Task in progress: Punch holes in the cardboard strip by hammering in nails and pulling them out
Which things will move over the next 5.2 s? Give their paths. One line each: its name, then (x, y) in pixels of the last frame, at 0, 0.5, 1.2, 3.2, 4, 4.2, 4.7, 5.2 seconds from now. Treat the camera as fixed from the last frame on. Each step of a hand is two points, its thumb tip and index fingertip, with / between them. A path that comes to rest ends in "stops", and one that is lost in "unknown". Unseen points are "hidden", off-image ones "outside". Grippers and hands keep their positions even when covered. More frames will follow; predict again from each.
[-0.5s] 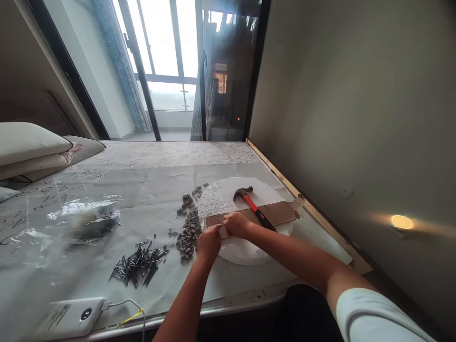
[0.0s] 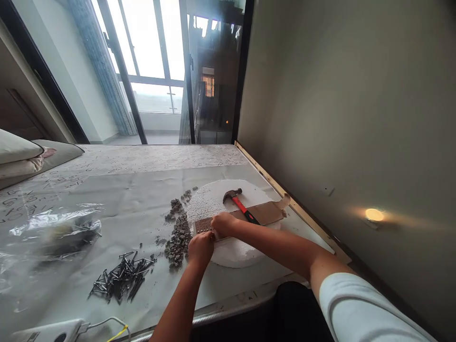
left hand: (210, 238)/(214, 240) (209, 237)/(213, 238) (202, 236)/(207, 231) (207, 242)/(211, 241) (211, 233)/(213, 233) (212, 231)/(214, 232) (204, 232)/(206, 226) (203, 238)/(206, 230)
right hand: (218, 231)/(217, 229) (215, 221)/(214, 220) (216, 232)/(218, 231) (213, 238)/(214, 234) (212, 230)/(214, 227) (215, 228)/(217, 227) (208, 225)/(209, 229) (211, 233)/(212, 229)

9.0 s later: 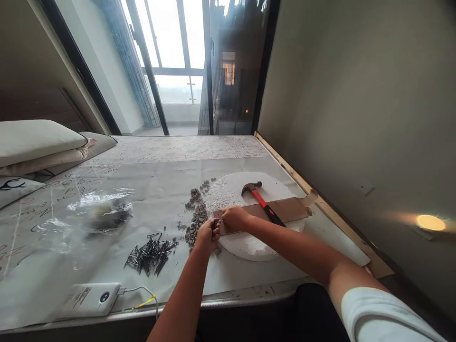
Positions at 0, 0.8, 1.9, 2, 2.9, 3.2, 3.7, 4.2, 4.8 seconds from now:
right hand: (228, 219)/(228, 221) (223, 219)/(224, 218) (218, 211)/(218, 211) (217, 217)/(217, 217) (222, 220)/(221, 219) (221, 217)/(222, 217) (212, 216)/(212, 216) (219, 223)/(220, 225) (218, 208)/(217, 210)

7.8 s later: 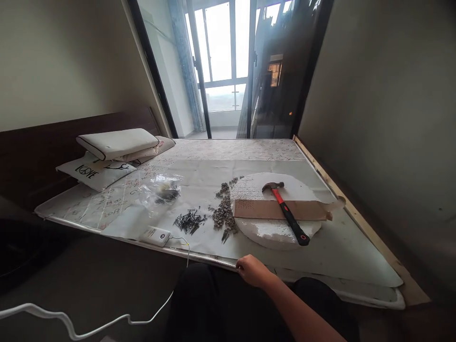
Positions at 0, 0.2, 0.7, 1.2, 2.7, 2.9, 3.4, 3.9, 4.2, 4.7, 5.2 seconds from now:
red and black claw hammer: (283, 207) (283, 207) (283, 207) (283, 207) (283, 207) (283, 207) (285, 200) (290, 201) (278, 218) (273, 223) (272, 224)
right hand: (241, 268)/(237, 272) (242, 271)/(238, 274) (244, 270)/(239, 273) (243, 274)/(241, 278) (272, 239)/(266, 237) (294, 230)/(297, 218) (294, 223)/(294, 219) (279, 232)/(284, 232) (276, 249)/(279, 249) (275, 256)/(278, 254) (277, 258)/(278, 256)

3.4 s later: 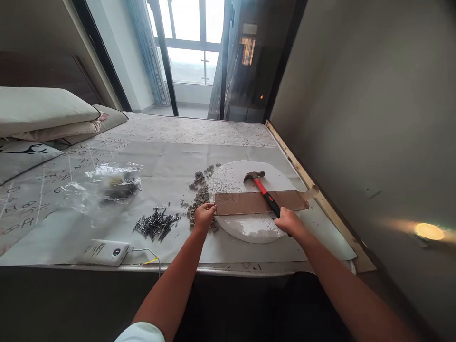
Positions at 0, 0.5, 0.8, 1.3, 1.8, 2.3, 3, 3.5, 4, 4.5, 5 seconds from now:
red and black claw hammer: (266, 194) (278, 199) (266, 218) (261, 224) (260, 225) (258, 226) (291, 200) (276, 203) (271, 203) (275, 208) (271, 214)
brown cardboard strip: (261, 202) (266, 201) (267, 201) (267, 201) (267, 201) (267, 201) (269, 197) (278, 196) (277, 195) (281, 198) (281, 198)
single steel nail: hidden (220, 200) (223, 201) (223, 200) (223, 200) (223, 199) hidden hidden hidden hidden (239, 193)
left hand: (217, 205)/(217, 207) (221, 200)/(221, 200) (224, 200)/(226, 201) (224, 199)/(226, 200) (224, 199)/(226, 200) (225, 199)/(226, 200) (229, 197)/(225, 199) (237, 191)/(235, 194) (234, 190)/(233, 192) (235, 194)/(233, 195) (241, 191)/(242, 194)
right hand: (280, 222)/(279, 216) (278, 245)/(282, 242) (275, 266)/(278, 263) (276, 275)/(279, 272) (278, 278)/(279, 274) (279, 278)/(280, 274) (295, 234)/(290, 234) (288, 237)/(286, 239) (283, 241)/(280, 239) (286, 246)/(284, 242) (288, 257)/(286, 255)

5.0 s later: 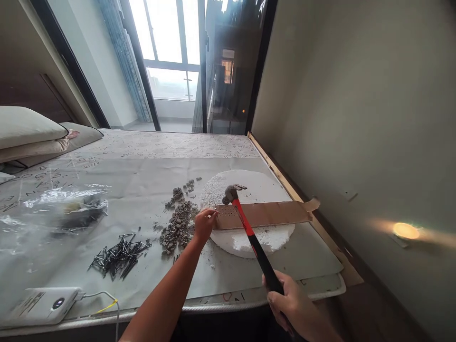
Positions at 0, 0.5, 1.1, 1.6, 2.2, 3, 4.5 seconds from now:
red and black claw hammer: (251, 236) (249, 238) (248, 238) (243, 236) (237, 238) (235, 239) (234, 244)
left hand: (218, 212)/(220, 214) (218, 212)/(219, 214) (217, 212)/(218, 215) (217, 214)/(217, 219) (216, 216)/(217, 221) stops
right hand: (267, 295)/(265, 291) (268, 299)/(266, 295) (267, 301)/(265, 296) (261, 297)/(262, 297) (258, 303)/(256, 298) (255, 302)/(254, 297) (249, 305)/(253, 303)

